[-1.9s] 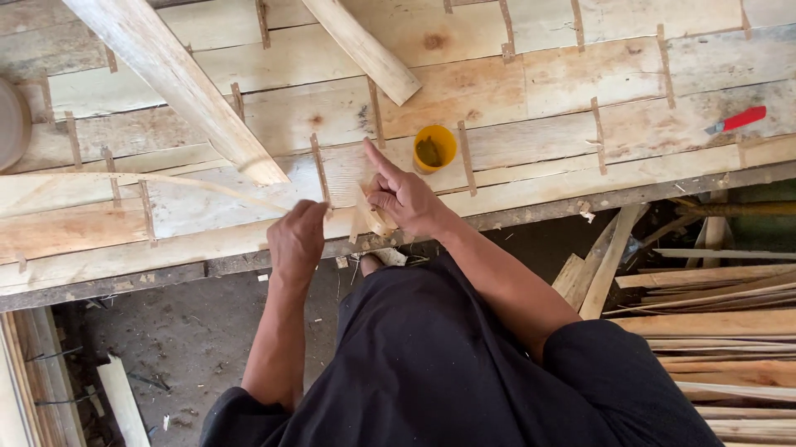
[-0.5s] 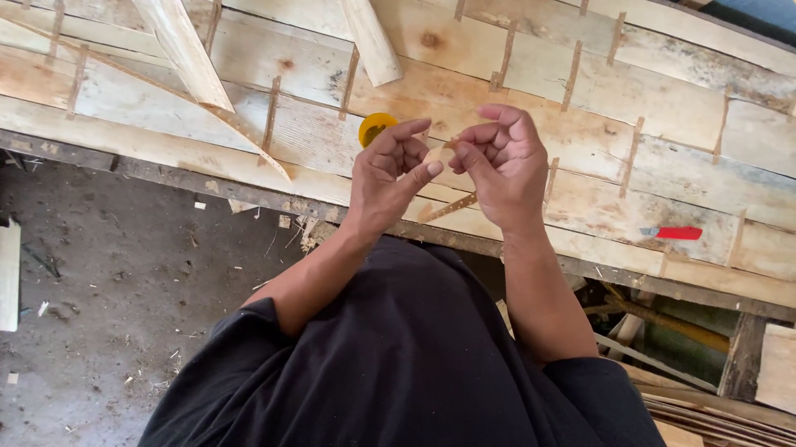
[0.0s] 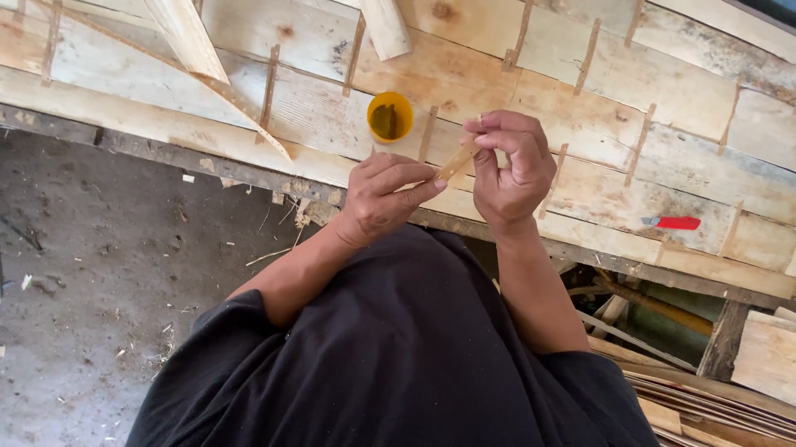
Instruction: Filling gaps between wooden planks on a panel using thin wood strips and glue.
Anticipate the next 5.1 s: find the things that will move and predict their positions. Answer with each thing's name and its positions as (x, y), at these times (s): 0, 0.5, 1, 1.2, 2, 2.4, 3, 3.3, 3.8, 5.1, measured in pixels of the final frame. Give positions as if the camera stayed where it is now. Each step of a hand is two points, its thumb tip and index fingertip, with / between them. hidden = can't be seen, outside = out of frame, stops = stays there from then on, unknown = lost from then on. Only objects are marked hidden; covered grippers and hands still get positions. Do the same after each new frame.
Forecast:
short perforated tan tape strip: (458, 159) (423, 136) (398, 125) (393, 128) (384, 120) (370, 98) (374, 102) (376, 94) (376, 99) (387, 60)
left hand: (429, 190)/(442, 183) (398, 150)/(397, 137) (363, 126)/(368, 116) (357, 122)/(357, 103) (349, 114)/(351, 108) (300, 69)/(287, 52) (377, 108)/(355, 98) (374, 109)/(360, 95) (376, 113)/(361, 97) (376, 105)/(366, 97)
right hand: (469, 132)/(482, 138) (445, 119)/(453, 123) (418, 126)/(417, 119) (420, 117)/(418, 113) (410, 115)/(409, 106) (399, 98)/(401, 94) (382, 96)/(389, 84) (382, 105)/(391, 93) (385, 108)/(394, 100) (414, 79)/(429, 87)

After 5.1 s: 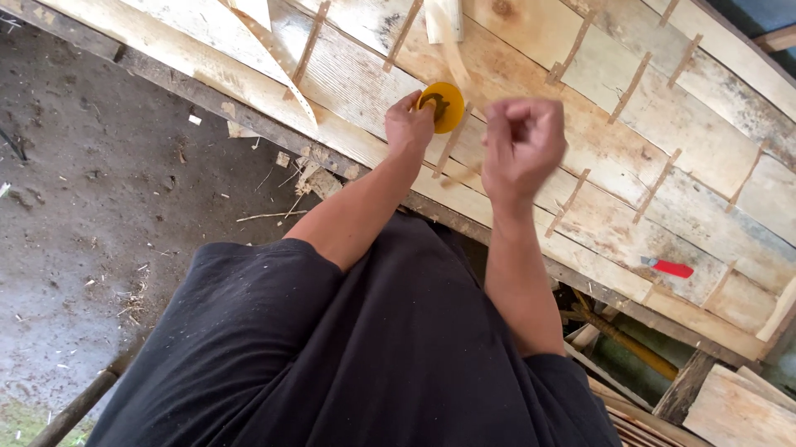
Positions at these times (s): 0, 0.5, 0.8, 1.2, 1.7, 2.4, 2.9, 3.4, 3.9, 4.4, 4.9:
short perforated tan tape strip: (458, 68) (434, 114) (435, 115) (442, 103) (445, 114) (473, 104) (469, 101) (478, 105) (468, 113) (509, 133) (510, 141)
left hand: (428, 106)/(420, 94) (435, 110)/(422, 86) (439, 110)/(417, 91) (435, 110)/(422, 90) (427, 110)/(418, 89) (425, 87)/(406, 86) (419, 76)/(429, 71) (420, 89)/(409, 81) (430, 93)/(436, 77) (431, 102)/(438, 88) (427, 101)/(427, 90)
right hand: (486, 103)/(500, 116) (444, 104)/(454, 98) (447, 104)/(455, 101) (449, 108)/(456, 109) (444, 114)/(459, 110) (509, 111)/(533, 117) (504, 102)/(525, 99) (539, 124)/(557, 74) (446, 147)/(452, 112) (430, 141)/(436, 110) (431, 143)/(439, 106)

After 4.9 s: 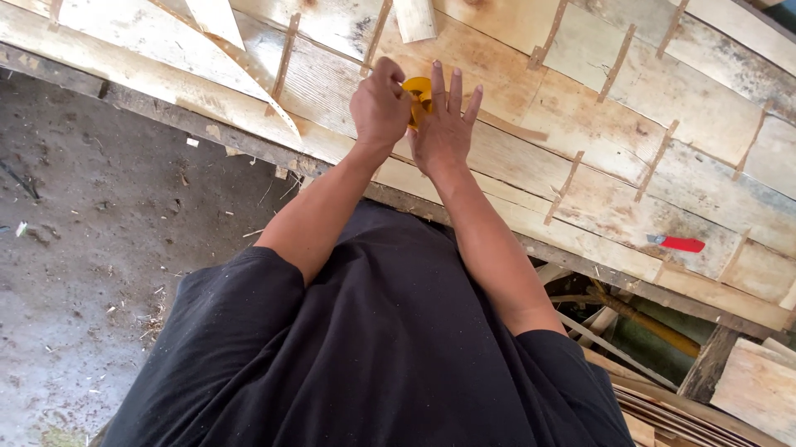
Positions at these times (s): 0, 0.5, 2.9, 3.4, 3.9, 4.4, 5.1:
red utility knife: (678, 243) (678, 243) (678, 243) (691, 240) (669, 220) outside outside
short perforated tan tape strip: (488, 119) (409, 103) (558, 250) (690, 281) outside outside outside
left hand: (400, 91)/(398, 80) (374, 86)/(356, 74) (570, 260)/(534, 247) (701, 286)/(703, 266) outside outside outside
right hand: (411, 133)/(414, 95) (409, 134)/(418, 101) (622, 275)/(655, 263) (695, 244)/(705, 230) (673, 237)/(692, 218) outside outside

